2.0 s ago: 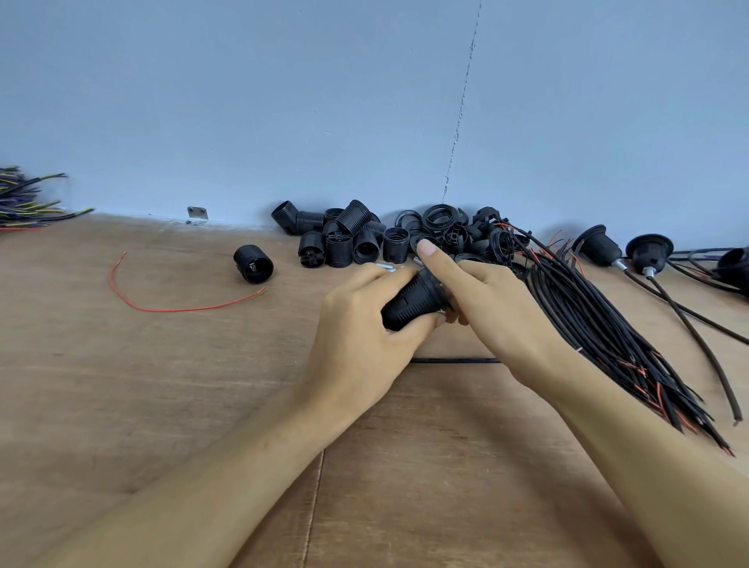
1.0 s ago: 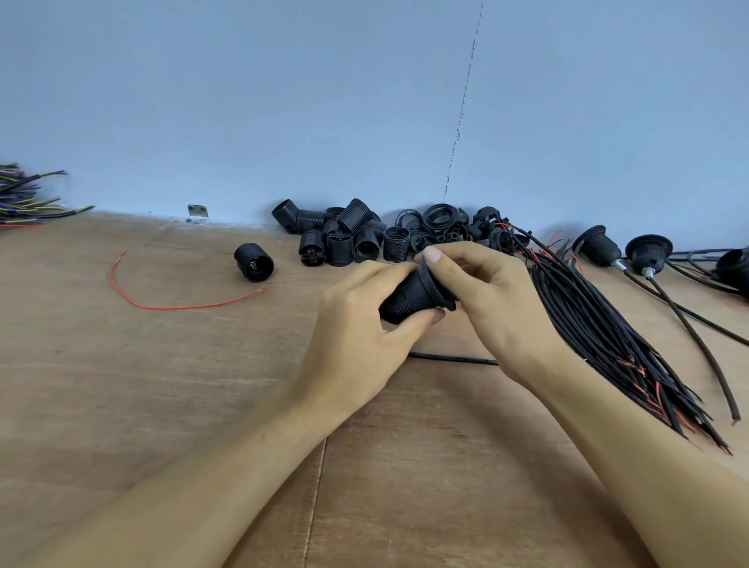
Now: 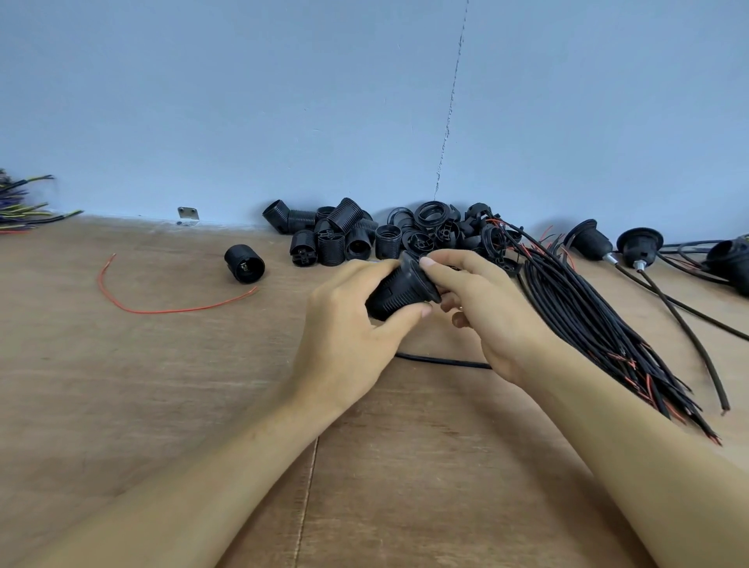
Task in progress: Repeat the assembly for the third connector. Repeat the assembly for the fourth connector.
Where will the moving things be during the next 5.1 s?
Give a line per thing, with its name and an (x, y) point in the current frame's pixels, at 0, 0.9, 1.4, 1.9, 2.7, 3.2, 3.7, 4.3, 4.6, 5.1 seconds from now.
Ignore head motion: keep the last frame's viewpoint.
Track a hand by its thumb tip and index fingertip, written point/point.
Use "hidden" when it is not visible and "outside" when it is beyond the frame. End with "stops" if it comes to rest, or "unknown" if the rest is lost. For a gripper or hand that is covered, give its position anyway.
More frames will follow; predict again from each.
black lamp socket with collar and cable: (401, 288) (351, 270) (328, 264) (333, 256) (372, 188) (583, 193) (603, 234) (597, 246) stops
left hand: (421, 304)/(406, 266) (363, 251)/(335, 229) (321, 245)/(327, 254) (329, 247)/(345, 258) (365, 235)/(387, 268) (374, 246)/(391, 280) (378, 254)/(393, 284) (390, 289)/(394, 293) (396, 295)/(398, 299) (379, 301)/(387, 289)
right hand: (422, 259)/(419, 258) (372, 307)/(376, 315) (349, 342)/(339, 326) (372, 303)/(375, 249) (415, 207)/(410, 186) (592, 222)/(604, 203) (610, 248)/(602, 240) (459, 261)/(457, 265) (483, 251)/(477, 254) (435, 283)/(445, 268)

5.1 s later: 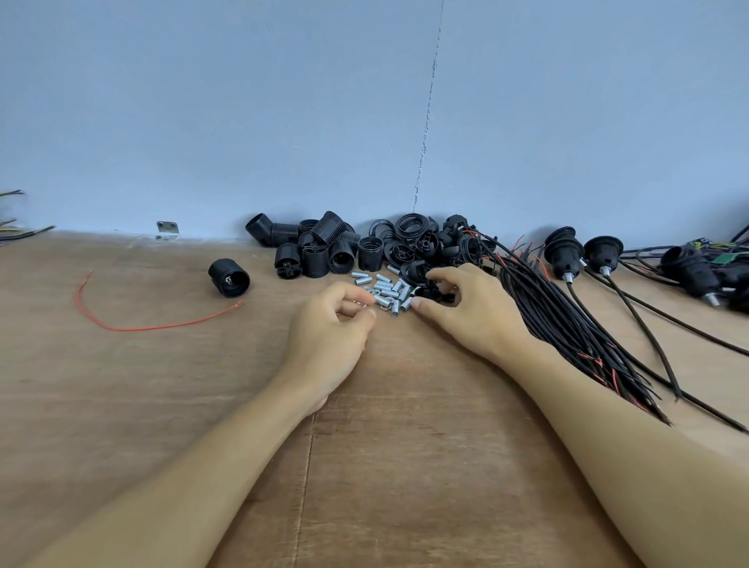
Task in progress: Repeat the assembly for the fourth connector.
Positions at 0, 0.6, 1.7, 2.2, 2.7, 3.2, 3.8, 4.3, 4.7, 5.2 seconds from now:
black socket end cap: (428, 293) (391, 312) (357, 326) hidden hidden hidden hidden hidden hidden hidden
threaded metal tube: hidden hidden hidden (378, 301) (373, 307) (381, 314) (379, 313) (377, 314) (375, 319) (382, 316)
small metal nut: hidden hidden hidden (394, 299) (384, 312) (386, 307) (385, 307) (385, 310) (385, 317) (393, 315)
left hand: (364, 312)/(373, 300) (406, 328)/(404, 295) (379, 332)/(366, 293) (374, 299)/(382, 307) (369, 299)/(374, 294) (382, 323)/(382, 315) (379, 319)/(383, 312) (379, 320)/(384, 312) (380, 324)/(389, 314) (386, 322)/(398, 312)
right hand: (417, 293)/(426, 278) (400, 288)/(389, 306) (391, 311)/(395, 308) (389, 301)/(392, 286) (382, 317)/(387, 316) (389, 310)/(386, 303) (393, 313)/(382, 303) (391, 319)/(379, 305) (382, 303)/(387, 332) (383, 285)/(394, 317)

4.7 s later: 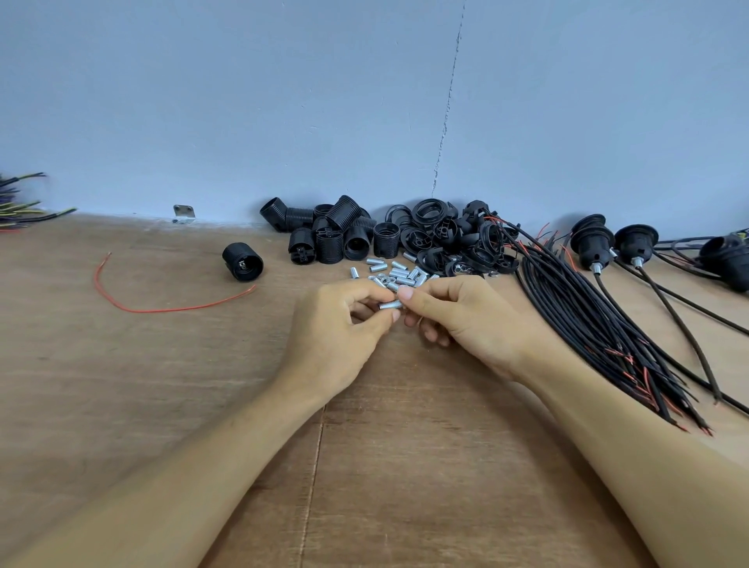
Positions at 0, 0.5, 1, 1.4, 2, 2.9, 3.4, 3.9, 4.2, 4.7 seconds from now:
threaded metal tube: (390, 306) (397, 303) (396, 307) (399, 303) (408, 311) (402, 306) (390, 296) (401, 300) (396, 298) (378, 286)
small metal nut: (400, 303) (409, 302) (408, 304) (409, 301) (419, 309) (412, 304) (399, 292) (412, 297) (406, 294) (389, 283)
left hand: (395, 311)/(404, 300) (401, 309)/(414, 299) (401, 311)/(417, 300) (400, 309)/(413, 302) (409, 315)/(426, 299) (407, 312)/(414, 298) (393, 303)/(398, 291) (399, 309)/(406, 294) (396, 309)/(403, 293) (375, 290)/(382, 282)
right hand: (397, 289)/(402, 320) (399, 270)/(410, 304) (401, 279)/(412, 321) (414, 260)/(407, 308) (404, 272)/(414, 306) (402, 272)/(411, 313) (401, 289)/(404, 314) (418, 257)/(412, 311) (427, 248)/(401, 286) (402, 291)/(389, 292)

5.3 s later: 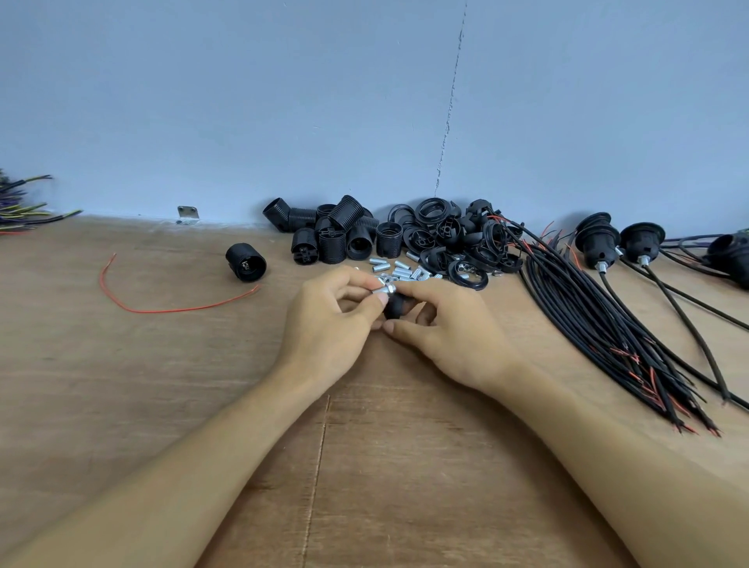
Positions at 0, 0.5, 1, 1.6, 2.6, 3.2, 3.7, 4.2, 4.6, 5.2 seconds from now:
black socket end cap: (396, 307) (402, 298) (403, 292) (412, 294) (424, 303) (396, 279) (413, 295) (416, 297) (402, 288) (400, 292)
threaded metal tube: (382, 290) (382, 288) (380, 289) (390, 292) (399, 301) (378, 286) (390, 293) (396, 296) (386, 291) (383, 291)
small metal nut: (391, 288) (391, 291) (389, 289) (399, 293) (409, 301) (383, 284) (398, 293) (400, 296) (390, 291) (387, 293)
left hand: (376, 294)/(380, 287) (380, 292)/(391, 275) (378, 293)/(390, 276) (386, 296)/(393, 285) (398, 308)/(404, 293) (378, 292)/(379, 281) (385, 299)/(390, 289) (390, 299)/(394, 290) (382, 297)/(385, 289) (381, 283)/(384, 321)
right hand: (385, 324)/(382, 302) (395, 319)/(399, 283) (399, 296)/(394, 285) (409, 271)/(409, 289) (421, 253)/(422, 297) (418, 251)/(391, 310) (433, 237)/(396, 284) (409, 263)/(415, 327) (404, 290)/(398, 281) (405, 295)/(396, 292)

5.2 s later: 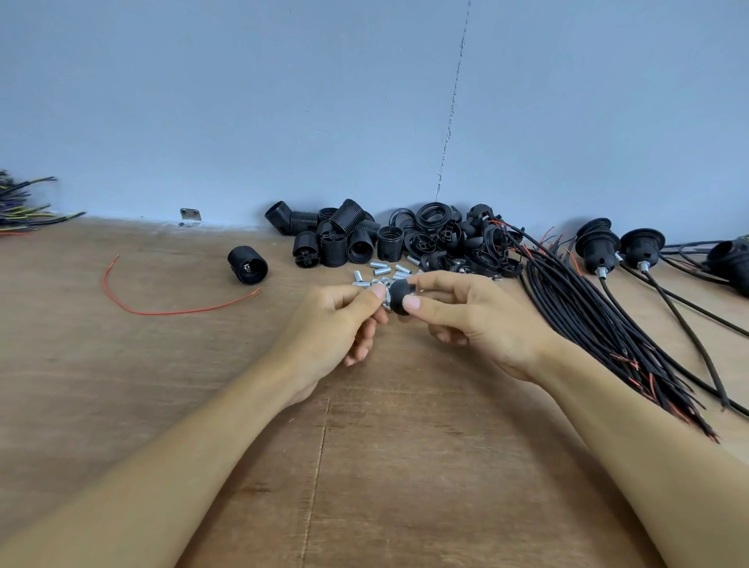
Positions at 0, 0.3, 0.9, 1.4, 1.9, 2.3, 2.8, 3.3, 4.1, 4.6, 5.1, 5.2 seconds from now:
black socket end cap: (400, 296) (416, 304) (418, 303) (373, 300) (391, 315) (410, 321) (400, 302) (379, 294) (379, 297) (347, 294) (356, 310) (356, 316)
threaded metal tube: (384, 295) (399, 301) (401, 298) hidden hidden hidden hidden hidden (359, 308) hidden hidden hidden
small metal nut: (387, 296) (403, 301) (404, 299) hidden hidden hidden hidden hidden hidden hidden hidden hidden
black two-core cable: hidden hidden hidden hidden hidden (561, 273) (568, 223) (451, 238) (495, 276) (480, 293) (471, 287) (481, 269)
left hand: (381, 287)/(385, 325) (393, 293)/(393, 327) (398, 294)/(406, 312) (362, 274)/(374, 280) (380, 290)/(387, 299) (399, 313)/(396, 317) (383, 291)/(381, 297) (363, 287)/(376, 282) (368, 288)/(378, 282) (342, 282)/(367, 278) (354, 268)/(378, 290) (361, 280)/(384, 291)
right hand: (406, 299)/(397, 296) (413, 271)/(419, 326) (419, 267)/(423, 326) (413, 299)/(411, 310) (539, 304)/(549, 300) (547, 292)/(548, 268) (556, 226)/(554, 210) (458, 235)/(444, 246) (493, 226)/(475, 231) (450, 269)/(430, 285) (451, 241)/(452, 276) (469, 226)/(465, 255)

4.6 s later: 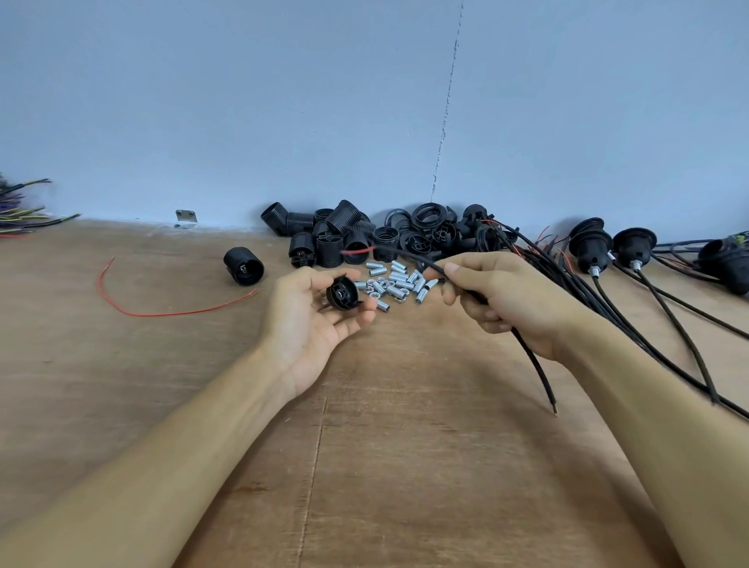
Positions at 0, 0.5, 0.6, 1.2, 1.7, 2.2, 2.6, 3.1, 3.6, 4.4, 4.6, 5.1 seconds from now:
black socket end cap: (343, 294) (352, 310) (352, 316) (354, 313) (348, 309) (348, 306) (367, 301) (407, 317) (419, 314) (338, 274) (340, 272) (391, 295)
threaded metal tube: hidden hidden hidden hidden hidden hidden hidden (385, 329) (420, 341) (356, 280) (360, 276) (410, 300)
small metal nut: hidden hidden hidden hidden hidden hidden hidden (391, 326) (419, 332) (350, 277) (353, 275) (404, 298)
black two-core cable: (474, 293) (466, 286) (475, 269) (485, 248) (479, 245) (474, 248) (473, 251) (432, 275) (409, 273) (379, 288) (403, 284) (447, 307)
left hand: (337, 282)/(362, 278) (350, 268)/(374, 291) (357, 280)/(379, 291) (358, 274)/(375, 299) (344, 267)/(360, 294) (341, 271)/(362, 286) (369, 278)/(371, 276) (411, 301)/(408, 298) (417, 303)/(427, 287) (339, 258)/(327, 266) (343, 260)/(335, 269) (395, 288)/(394, 293)
right hand: (445, 269)/(425, 285) (446, 241)/(446, 276) (463, 227)/(459, 255) (473, 225)/(457, 251) (479, 226)/(465, 245) (459, 234)/(444, 261) (453, 243)/(436, 261) (438, 242)/(430, 259) (410, 253)/(385, 261) (465, 315)/(462, 319) (490, 303)/(488, 307) (500, 274)/(491, 271)

